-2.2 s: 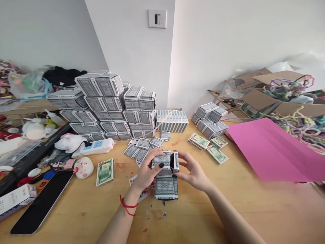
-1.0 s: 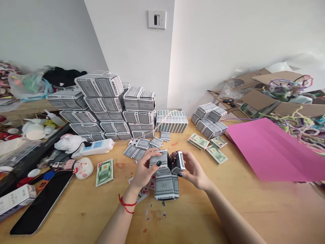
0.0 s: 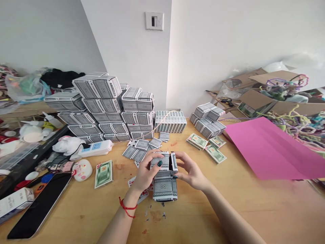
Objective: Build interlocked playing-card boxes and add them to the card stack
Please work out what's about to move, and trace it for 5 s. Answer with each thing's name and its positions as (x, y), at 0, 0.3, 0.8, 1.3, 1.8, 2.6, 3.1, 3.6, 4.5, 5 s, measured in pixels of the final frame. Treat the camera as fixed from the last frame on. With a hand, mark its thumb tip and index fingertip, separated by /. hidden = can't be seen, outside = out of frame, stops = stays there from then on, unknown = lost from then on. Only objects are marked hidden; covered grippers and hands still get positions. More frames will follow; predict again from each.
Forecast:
interlocked playing-card box assembly: (165, 178) (165, 177) (165, 177) (164, 177) (163, 181) (158, 186) (159, 184) (159, 184) (161, 186) (161, 186)
right hand: (176, 176)/(173, 156) (174, 176)/(173, 156) (178, 172)/(174, 152) (176, 173)/(178, 157) (180, 173)/(177, 163) (181, 179)/(184, 175) (178, 176)/(180, 167) (178, 176)/(176, 164) (180, 169)/(178, 165) (180, 169)/(179, 166)

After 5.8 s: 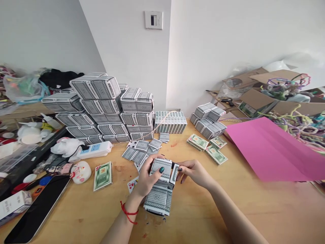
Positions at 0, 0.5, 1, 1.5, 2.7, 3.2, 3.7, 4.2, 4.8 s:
left hand: (162, 169)/(163, 159) (160, 168)/(161, 160) (161, 172)/(164, 162) (162, 172)/(165, 163) (161, 173)/(166, 161) (161, 173)/(166, 163) (161, 174)/(166, 163) (162, 174)/(167, 165) (161, 172)/(166, 161)
right hand: (178, 168)/(171, 170) (178, 167)/(170, 165) (180, 166)/(176, 172) (180, 165)/(180, 173) (180, 165)/(177, 172) (180, 166)/(177, 172) (180, 166)/(177, 172) (179, 167)/(177, 172) (179, 172)/(170, 163)

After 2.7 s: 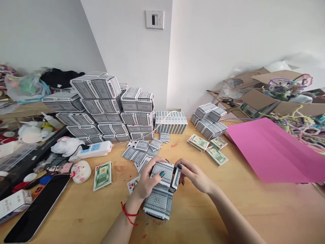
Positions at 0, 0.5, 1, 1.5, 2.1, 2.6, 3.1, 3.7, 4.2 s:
interlocked playing-card box assembly: (160, 190) (161, 190) (161, 191) (161, 191) (162, 190) (162, 189) (163, 190) (163, 189) (154, 178)
right hand: (180, 166)/(177, 172) (180, 166)/(177, 172) (180, 167)/(178, 172) (179, 167)/(177, 173) (179, 172)/(170, 164) (177, 173)/(167, 161) (175, 175)/(170, 160) (170, 175)/(169, 160) (170, 171)/(162, 169)

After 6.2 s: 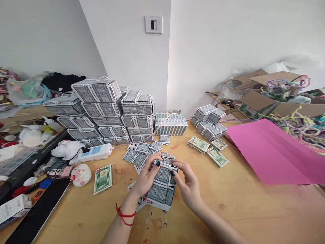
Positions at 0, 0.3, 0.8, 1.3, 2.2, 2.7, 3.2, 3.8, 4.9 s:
right hand: (174, 173)/(172, 166) (176, 173)/(173, 161) (178, 173)/(176, 161) (178, 173)/(174, 162) (177, 173)/(175, 155) (177, 172)/(176, 155) (177, 183)/(173, 159) (177, 177)/(174, 158) (176, 182)/(176, 158)

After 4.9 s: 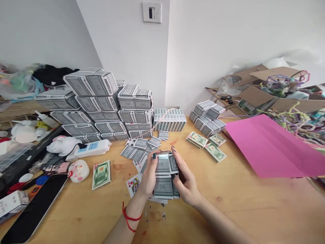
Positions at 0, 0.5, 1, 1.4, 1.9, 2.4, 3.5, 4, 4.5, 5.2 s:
interlocked playing-card box assembly: (166, 176) (167, 175) (164, 173) (162, 172) (164, 173) (164, 173) (161, 171) (164, 174) (167, 178) (163, 168)
left hand: (155, 156)/(160, 153) (158, 159)/(162, 155) (167, 169)/(159, 152) (163, 165)/(157, 152) (165, 164)/(158, 152) (163, 162)/(159, 153) (161, 160)/(155, 152) (165, 164)/(161, 155) (168, 165)/(166, 157) (151, 154)/(160, 153)
right hand: (175, 176)/(174, 153) (176, 174)/(173, 152) (173, 173)/(174, 151) (173, 174)/(173, 154) (181, 176)/(169, 165) (182, 178)/(171, 170) (173, 178)/(168, 169) (178, 166)/(174, 160) (180, 167)/(176, 165) (186, 171)/(175, 158)

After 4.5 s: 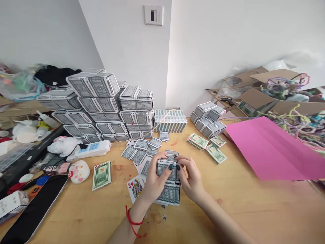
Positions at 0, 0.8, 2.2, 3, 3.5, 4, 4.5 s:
interlocked playing-card box assembly: (168, 179) (164, 169) (170, 152) (166, 152) (164, 161) (162, 164) (164, 164)
left hand: (170, 166)/(167, 159) (152, 155)/(160, 154) (155, 159)/(156, 152) (161, 160)/(154, 149) (153, 156)/(149, 146) (161, 163)/(154, 150) (165, 169)/(150, 146)
right hand: (181, 168)/(177, 166) (187, 172)/(176, 159) (183, 166)/(185, 147) (175, 165)/(180, 153) (177, 165)/(170, 159) (173, 171)/(167, 159) (183, 165)/(180, 155)

